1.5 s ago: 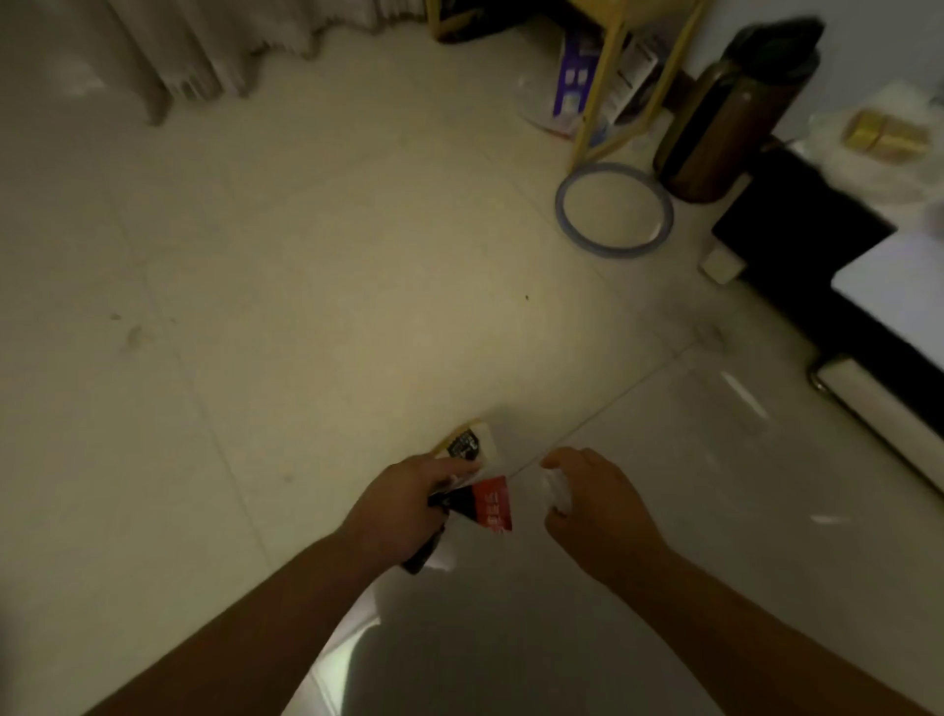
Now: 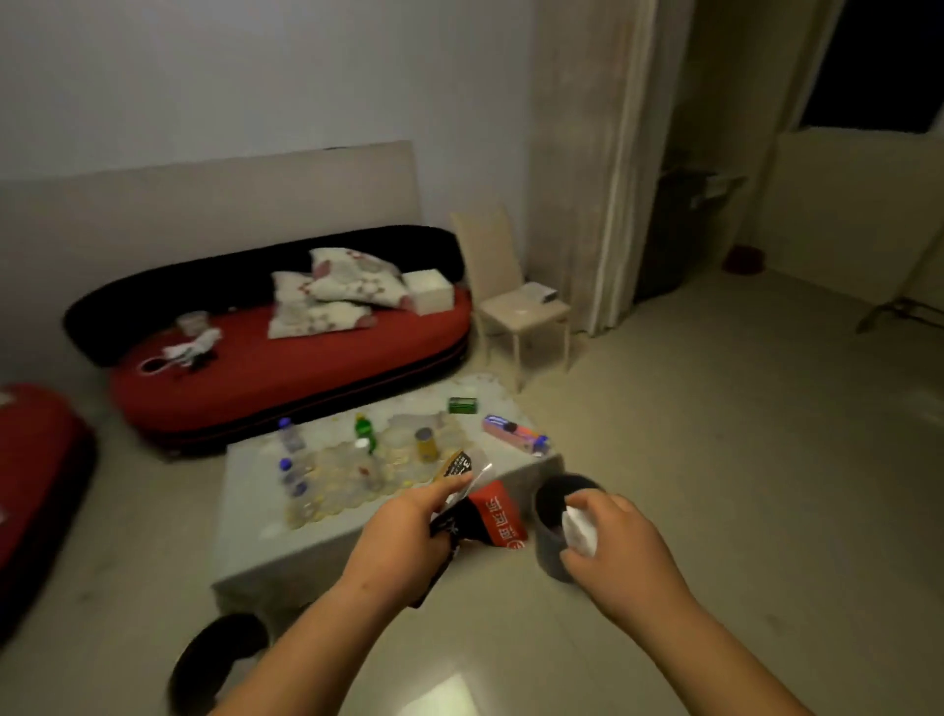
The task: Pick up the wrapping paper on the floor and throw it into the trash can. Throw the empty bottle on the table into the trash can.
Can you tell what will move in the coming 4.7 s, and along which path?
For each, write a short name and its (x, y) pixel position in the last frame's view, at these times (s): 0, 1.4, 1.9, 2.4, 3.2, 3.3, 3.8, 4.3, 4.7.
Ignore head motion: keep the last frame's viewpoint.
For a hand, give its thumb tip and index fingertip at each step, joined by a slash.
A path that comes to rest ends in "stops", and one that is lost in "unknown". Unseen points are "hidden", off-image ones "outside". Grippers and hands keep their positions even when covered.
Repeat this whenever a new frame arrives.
red and black snack wrappers: (475, 512) (157, 614) (203, 656) (178, 625) hidden hidden hidden hidden hidden
crumpled white paper: (578, 531) (202, 596) (230, 638) hidden hidden hidden hidden hidden hidden
left hand: (448, 533)/(474, 470) (152, 629)/(150, 592) (204, 664)/(193, 645) (156, 637)/(161, 624) (138, 455)/(150, 431) (160, 438)/(173, 417) (237, 412)/(246, 394) (281, 433)/(295, 415) (282, 437)/(294, 418)
right hand: (567, 553)/(563, 500) (187, 610)/(198, 594) (222, 648)/(228, 628) (211, 619)/(211, 606) (188, 457)/(209, 435) (202, 449)/(225, 428) (252, 429)/(269, 416) (270, 448)/(290, 440) (282, 458)/(294, 453)

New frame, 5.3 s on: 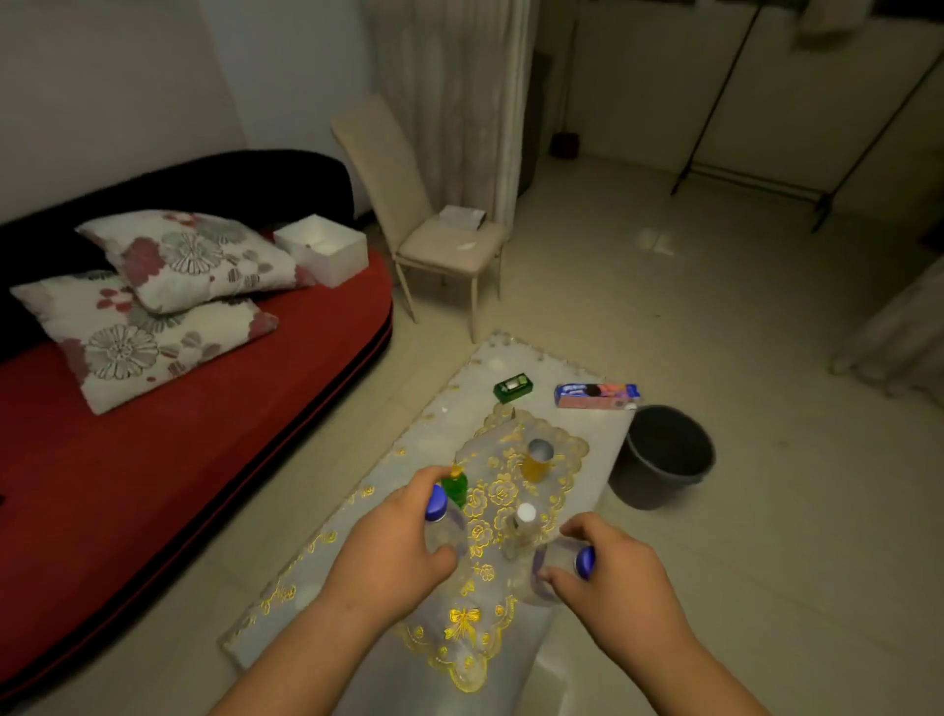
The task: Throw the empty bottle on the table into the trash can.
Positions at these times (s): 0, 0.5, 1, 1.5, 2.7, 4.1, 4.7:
clear bottle with blue cap: (445, 526) (912, 694) outside (864, 409) (672, 445) hidden hidden
clear bottle with blue cap: (558, 568) outside outside outside (701, 449) hidden hidden
left hand: (461, 549)/(451, 473) outside outside (900, 401)/(889, 353) (690, 440)/(675, 423) (699, 319)/(663, 304) (554, 417)/(518, 400)
right hand: (545, 581)/(559, 543) outside outside outside (703, 443)/(703, 434) (744, 317)/(724, 301) (618, 400)/(597, 378)

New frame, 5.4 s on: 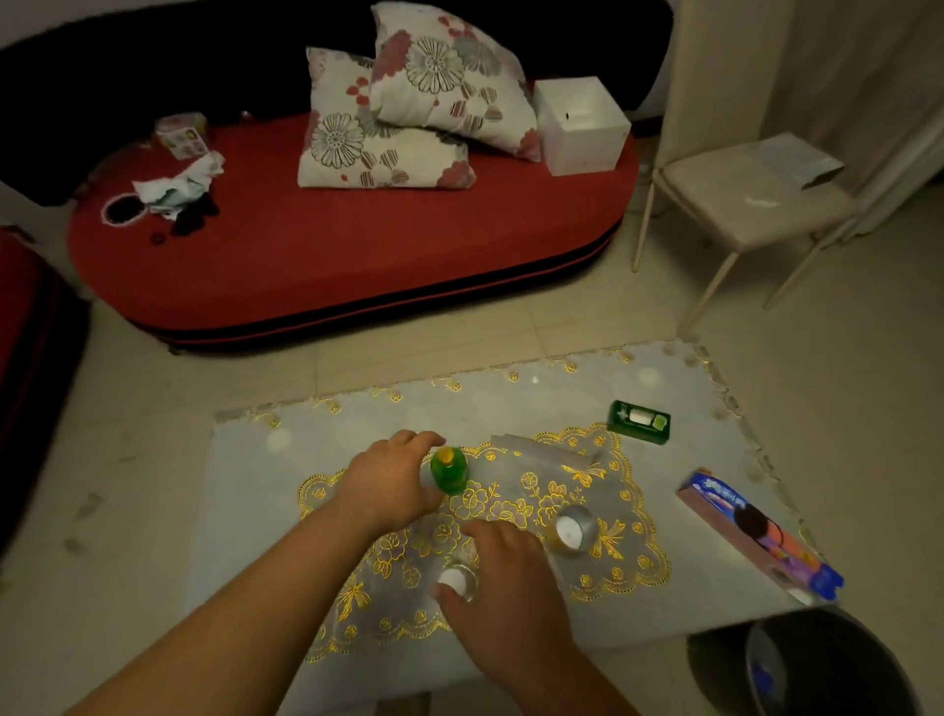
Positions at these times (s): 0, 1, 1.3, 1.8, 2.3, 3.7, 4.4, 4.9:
green bottle with yellow cap: (448, 469) (423, 430) (524, 425) outside outside (776, 655) stops
clear bottle with white cap and red label: (457, 582) (507, 526) (645, 526) outside outside (755, 675) stops
left hand: (440, 494)/(442, 438) (426, 442)/(433, 382) (546, 445)/(567, 358) outside outside outside/(884, 680) outside outside
right hand: (434, 584)/(458, 523) (482, 515)/(509, 475) (696, 519)/(740, 467) outside outside outside outside outside

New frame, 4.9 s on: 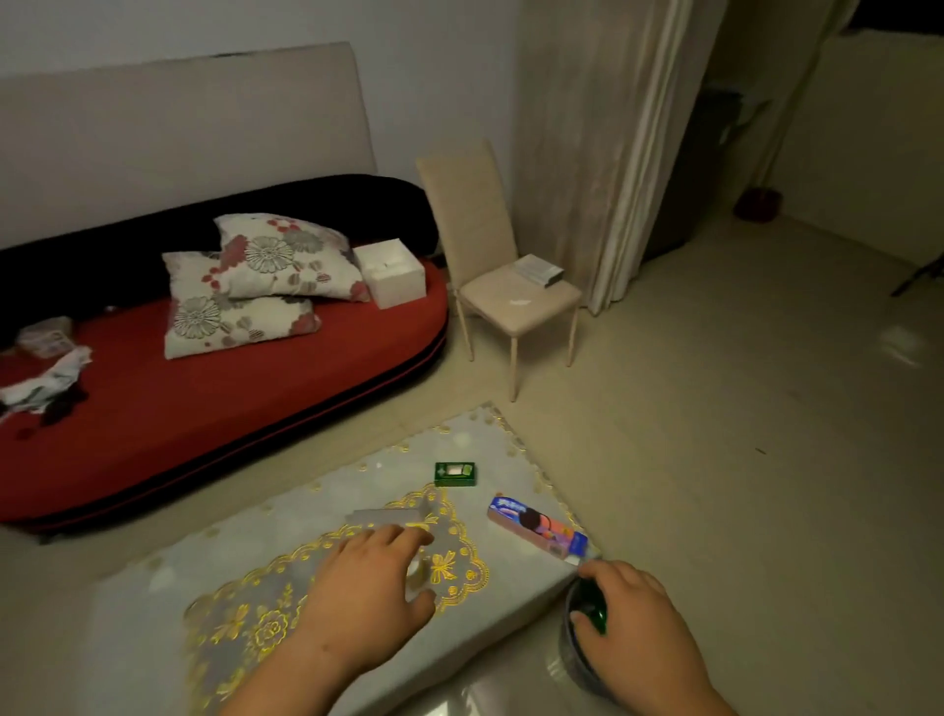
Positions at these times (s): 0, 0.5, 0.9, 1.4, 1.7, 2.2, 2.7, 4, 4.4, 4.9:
yellow can: (408, 564) (408, 564) (408, 564) (408, 564) (404, 564) (428, 559) (563, 525) (670, 643) (655, 657) (648, 654)
flat grey cardboard strip: (386, 517) (386, 517) (386, 517) (386, 517) (406, 513) (415, 503) (506, 448) (626, 605) (606, 614) (616, 611)
left hand: (432, 586)/(433, 533) (298, 573)/(307, 522) (345, 535)/(343, 495) (369, 524)/(374, 499) (393, 520)/(400, 495) (392, 509)/(411, 493) (484, 457)/(510, 428) (620, 606)/(633, 596) (607, 613)/(615, 601) (627, 586)/(629, 568)
right hand: (567, 611)/(571, 565) (431, 582)/(448, 535) (418, 534)/(431, 495) (394, 531)/(410, 505) (384, 551)/(403, 528) (412, 558)/(428, 524) (543, 516)/(572, 496) (658, 645)/(681, 618) (644, 664)/(666, 640) (685, 636)/(694, 615)

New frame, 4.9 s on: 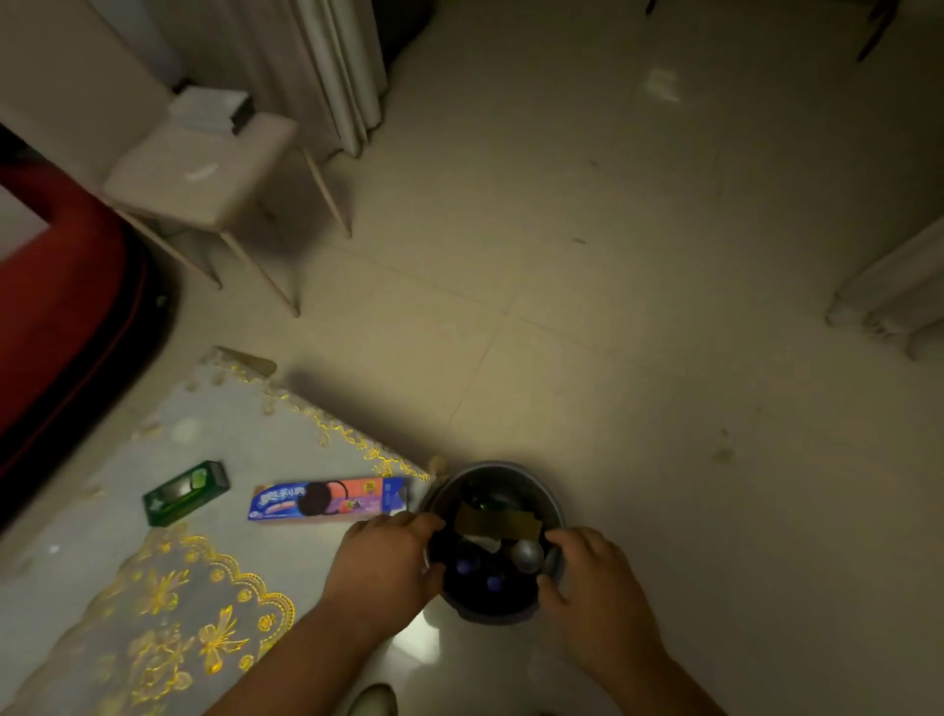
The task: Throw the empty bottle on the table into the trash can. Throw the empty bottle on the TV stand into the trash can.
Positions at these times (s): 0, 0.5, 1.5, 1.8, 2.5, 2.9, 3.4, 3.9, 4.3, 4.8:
small green box: (186, 493) (186, 493) (199, 483) (202, 488) (357, 457) (472, 494) (477, 511) (481, 491) hidden hidden
pink and blue Oreo box: (329, 499) (329, 499) (320, 497) (319, 503) (493, 489) (557, 541) (527, 550) (510, 528) hidden hidden
left hand: (441, 563)/(442, 521) (254, 582)/(256, 486) (197, 500)/(196, 454) (198, 507)/(198, 459) (361, 485)/(353, 413) (481, 514)/(469, 468) (481, 524)/(473, 486) (486, 514)/(482, 471) (454, 397)/(455, 297) unknown
right hand: (539, 582)/(543, 537) (453, 570)/(468, 480) (278, 526)/(295, 475) (292, 521)/(299, 478) (468, 494)/(489, 450) (542, 529)/(564, 505) (518, 538)/(537, 529) (530, 526)/(554, 493) (559, 444)/(614, 356) unknown

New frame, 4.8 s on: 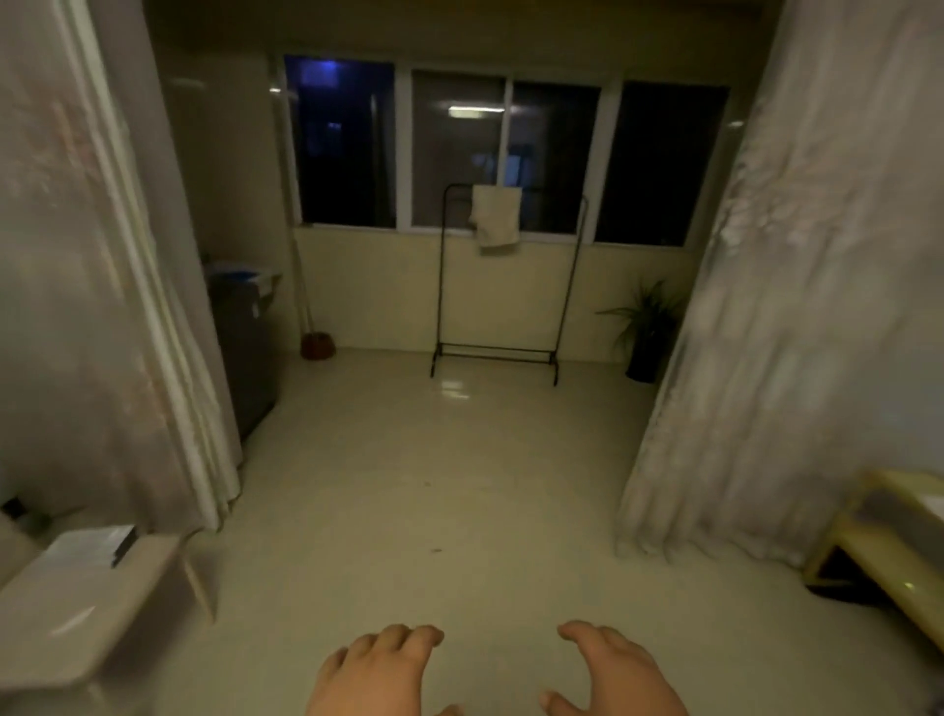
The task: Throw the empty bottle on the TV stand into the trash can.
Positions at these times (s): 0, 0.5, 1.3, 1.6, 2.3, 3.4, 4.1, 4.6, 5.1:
left hand: (474, 692)/(451, 605) outside/(884, 686) unknown
right hand: (533, 678)/(551, 602) outside unknown

